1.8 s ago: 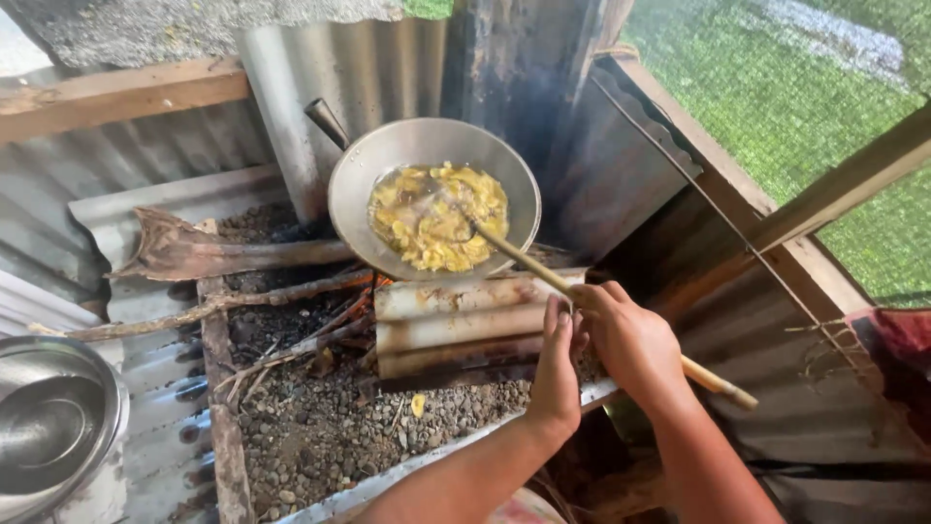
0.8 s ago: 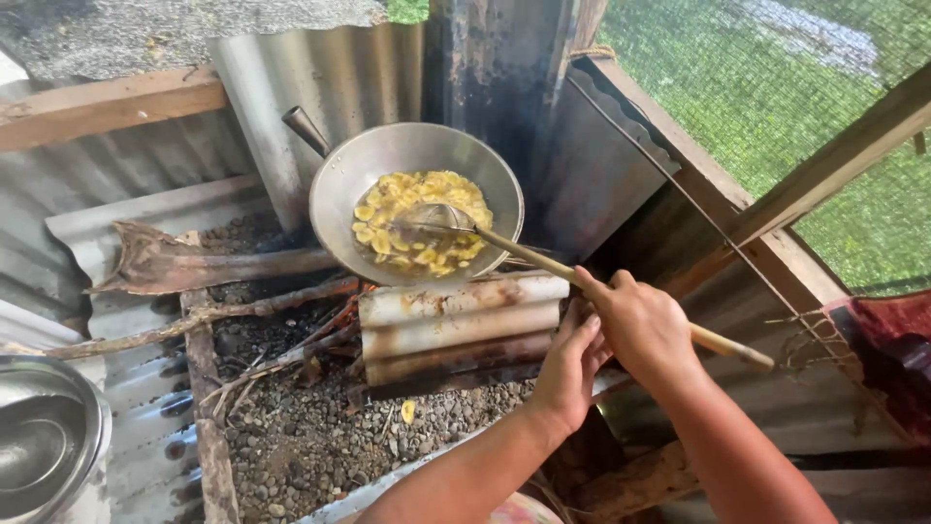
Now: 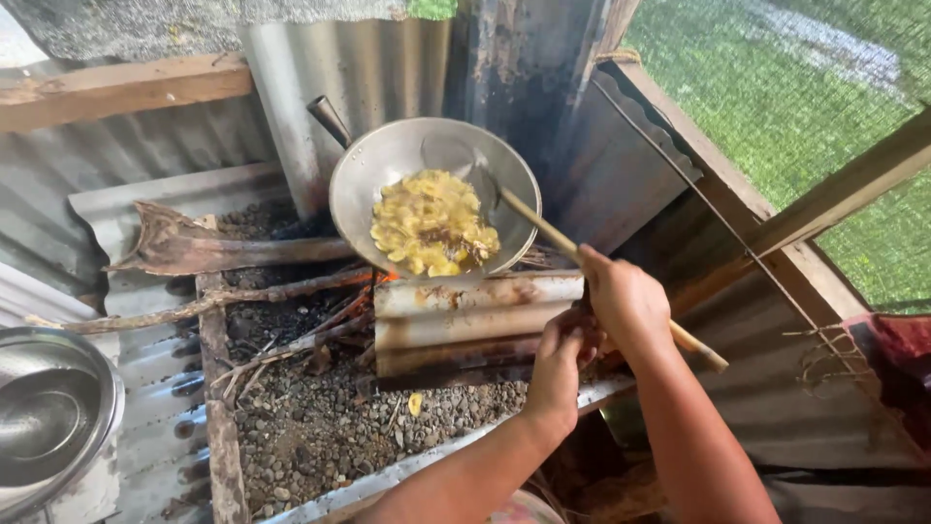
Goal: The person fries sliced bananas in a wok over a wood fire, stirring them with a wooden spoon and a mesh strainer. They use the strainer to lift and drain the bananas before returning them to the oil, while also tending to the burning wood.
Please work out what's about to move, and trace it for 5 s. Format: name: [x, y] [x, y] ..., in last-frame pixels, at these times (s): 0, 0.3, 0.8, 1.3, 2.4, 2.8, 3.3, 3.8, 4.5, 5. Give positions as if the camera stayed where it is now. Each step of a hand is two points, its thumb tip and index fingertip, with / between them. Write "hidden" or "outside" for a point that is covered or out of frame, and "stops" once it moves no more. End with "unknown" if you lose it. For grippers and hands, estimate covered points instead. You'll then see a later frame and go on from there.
mesh strainer with long wooden handle: [560, 240] [544, 237] [525, 234] [535, 272] [537, 219] [542, 243] [533, 269] [556, 247] [519, 255] [536, 266]
left hand: [580, 327]/[588, 314] [570, 324]/[574, 303] [552, 316]/[553, 293] [564, 317]/[574, 290] [555, 301]/[554, 280] [559, 303]/[561, 278] [568, 312]/[588, 291] [573, 321]/[591, 298] [550, 314]/[554, 292] [563, 320]/[582, 299]
right hand: [593, 267]/[586, 252] [576, 258]/[568, 244] [559, 265]/[549, 243] [586, 308]/[566, 275] [566, 241]/[561, 225] [578, 279]/[566, 256] [587, 302]/[568, 273] [588, 268]/[582, 254] [556, 295]/[552, 264] [582, 315]/[572, 279]

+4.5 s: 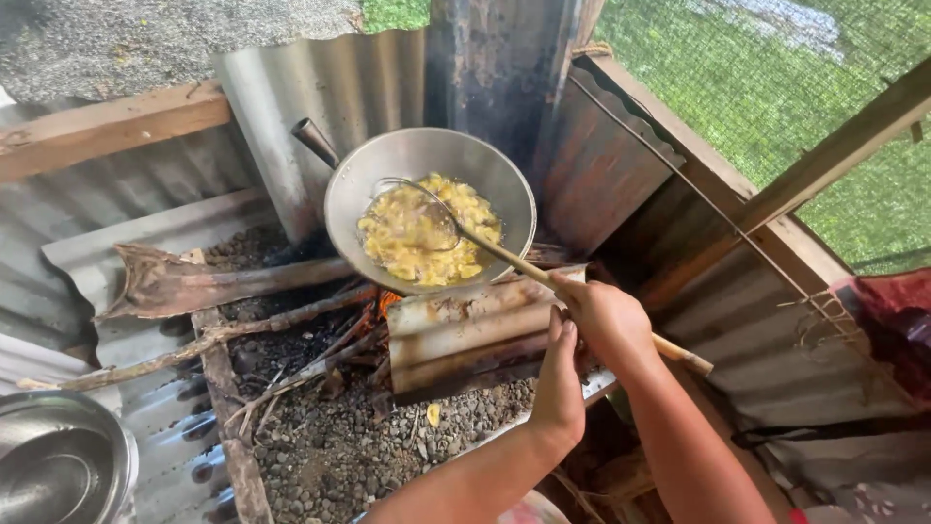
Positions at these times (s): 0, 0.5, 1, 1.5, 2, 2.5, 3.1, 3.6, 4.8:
mesh strainer with long wooden handle: [524, 268] [543, 277] [568, 240] [528, 242] [526, 267] [558, 268] [540, 228] [524, 270] [519, 248]
left hand: [564, 324]/[561, 300] [576, 327]/[589, 304] [579, 326]/[580, 301] [556, 320]/[551, 293] [555, 318]/[553, 290] [569, 323]/[568, 297] [552, 323]/[551, 300] [557, 327]/[558, 305] [540, 321]/[541, 300]
right hand: [565, 303]/[556, 273] [594, 321]/[580, 287] [588, 264]/[583, 245] [560, 262]/[556, 247] [575, 311]/[557, 274] [599, 307]/[581, 276] [567, 263]/[560, 247] [561, 301]/[551, 278] [555, 274]/[547, 254]

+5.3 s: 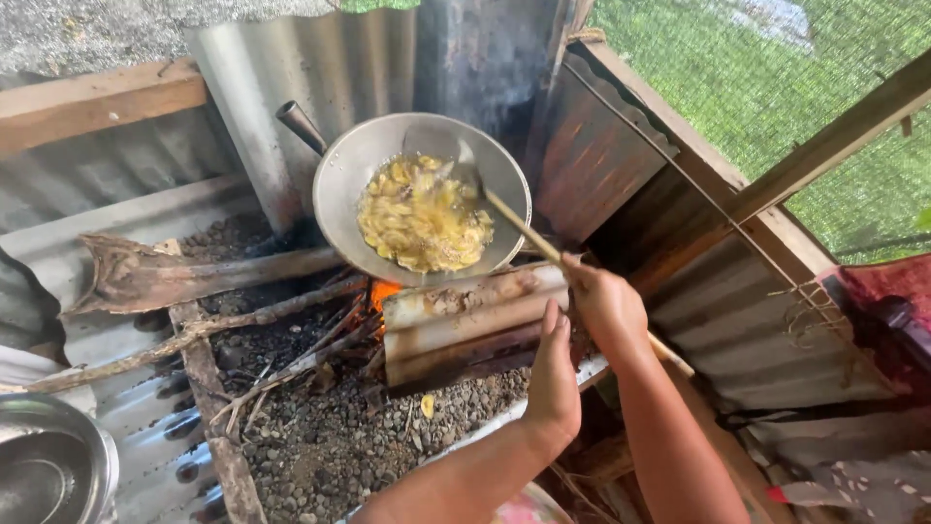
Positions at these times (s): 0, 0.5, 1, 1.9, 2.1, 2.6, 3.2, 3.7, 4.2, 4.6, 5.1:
mesh strainer with long wooden handle: [538, 242] [564, 227] [554, 232] [567, 280] [588, 268] [546, 258] [536, 267] [572, 260] [557, 236] [532, 249] [542, 265]
left hand: [560, 321]/[559, 299] [551, 312]/[543, 288] [575, 320]/[570, 297] [586, 325]/[594, 298] [600, 326]/[606, 302] [591, 322]/[586, 295] [571, 312]/[568, 292] [588, 328]/[592, 299] [575, 318]/[576, 300] [581, 326]/[568, 306] [588, 327]/[583, 307]
right hand: [576, 277]/[568, 256] [592, 270]/[583, 247] [579, 264]/[570, 248] [623, 310]/[595, 280] [636, 304]/[612, 274] [586, 290]/[577, 268] [581, 300]/[568, 274] [608, 300]/[594, 268] [581, 270]/[576, 251] [575, 287]/[567, 264] [598, 308]/[579, 278]

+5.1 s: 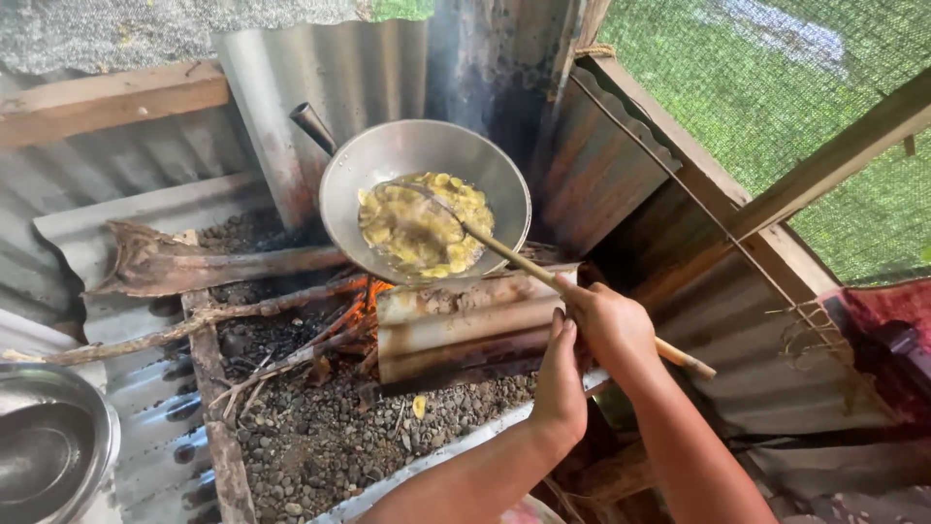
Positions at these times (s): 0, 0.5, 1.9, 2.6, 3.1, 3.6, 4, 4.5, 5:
mesh strainer with long wooden handle: [524, 263] [533, 251] [543, 249] [536, 259] [532, 246] [489, 211] [551, 236] [536, 220] [557, 241]
left hand: [565, 327]/[565, 308] [556, 311]/[556, 293] [562, 307]/[566, 290] [595, 482]/[602, 434] unknown
right hand: [577, 308]/[560, 277] [567, 278]/[562, 257] [567, 270]/[563, 257] [575, 287]/[567, 264] [565, 271]/[558, 253] [529, 246]/[523, 227] [580, 267]/[570, 246] [556, 252]/[551, 240] [578, 279]/[571, 249]

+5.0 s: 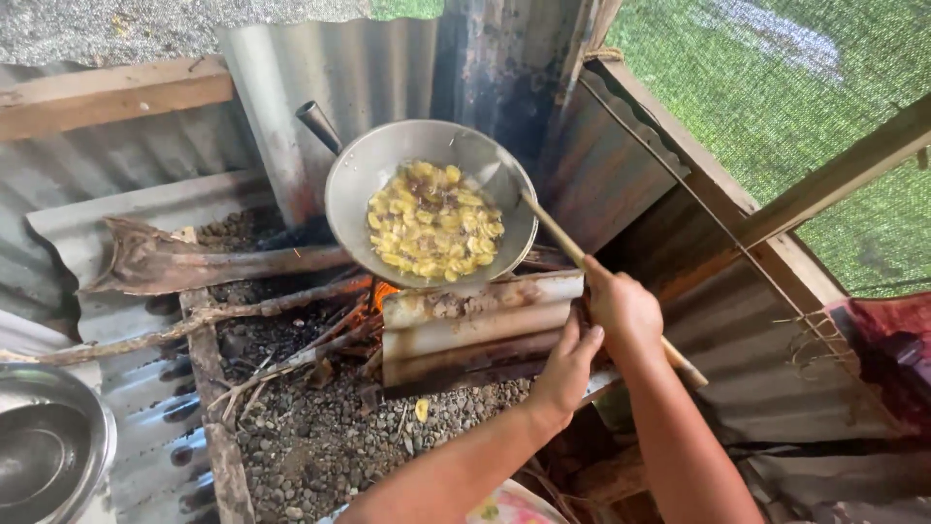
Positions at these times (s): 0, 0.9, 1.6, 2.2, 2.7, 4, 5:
mesh strainer with long wooden handle: [570, 247] [573, 288] [564, 252] [542, 271] [543, 292] [540, 267] [537, 269]
left hand: [598, 327]/[584, 297] [624, 341]/[607, 304] [594, 309]/[590, 288] [577, 323]/[559, 303] [580, 329]/[570, 303] [563, 325]/[553, 308] [561, 311]/[555, 296]
right hand: [591, 286]/[584, 255] [631, 340]/[606, 302] [586, 282]/[593, 282] [579, 306]/[569, 283] [590, 327]/[575, 298] [578, 309]/[568, 282] [573, 308]/[565, 283]

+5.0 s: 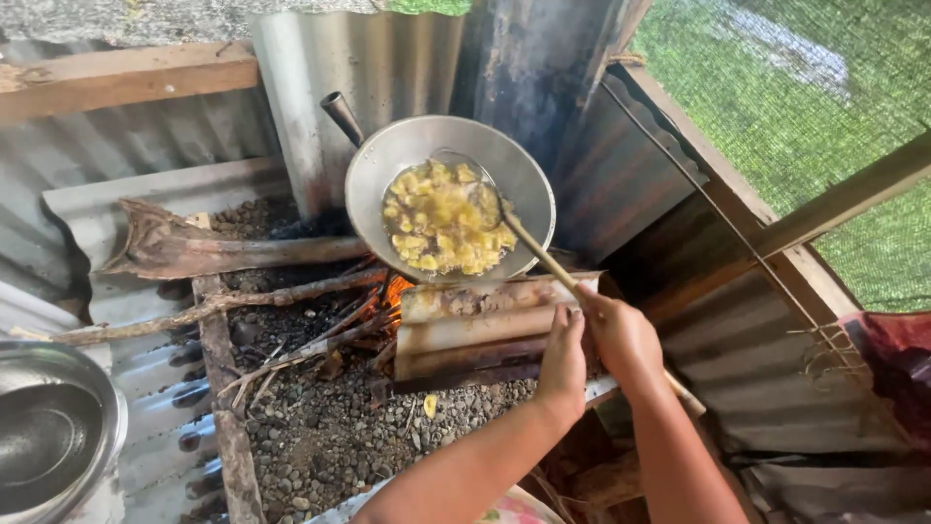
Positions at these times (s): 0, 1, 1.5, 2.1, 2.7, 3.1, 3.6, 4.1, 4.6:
mesh strainer with long wooden handle: [556, 269] [486, 311] [516, 290] [551, 278] [562, 268] [546, 266] [539, 283] [520, 293] [544, 268]
short charred firewood stick: [333, 342] [333, 342] [333, 342] [333, 342] [373, 336] [375, 347] [378, 336] [378, 336] [379, 317]
dark flat piece of firewood: hidden [545, 260] [556, 260] [574, 265] [574, 265] [574, 265] [574, 265] [574, 265] hidden
left hand: [578, 313]/[571, 298] [541, 373]/[527, 351] [567, 354]/[550, 329] [578, 341]/[567, 315] [352, 362]/[345, 343] [354, 377]/[344, 364] [369, 367]/[358, 357] [365, 367]/[358, 357] [382, 365]/[373, 355]
right hand: [590, 310]/[583, 286] [571, 277]/[569, 275] [585, 269]/[580, 259] [598, 359]/[599, 325] [621, 365]/[623, 332] [610, 376]/[612, 341] [599, 390]/[601, 354] [585, 393]/[587, 357] [610, 362]/[614, 330]

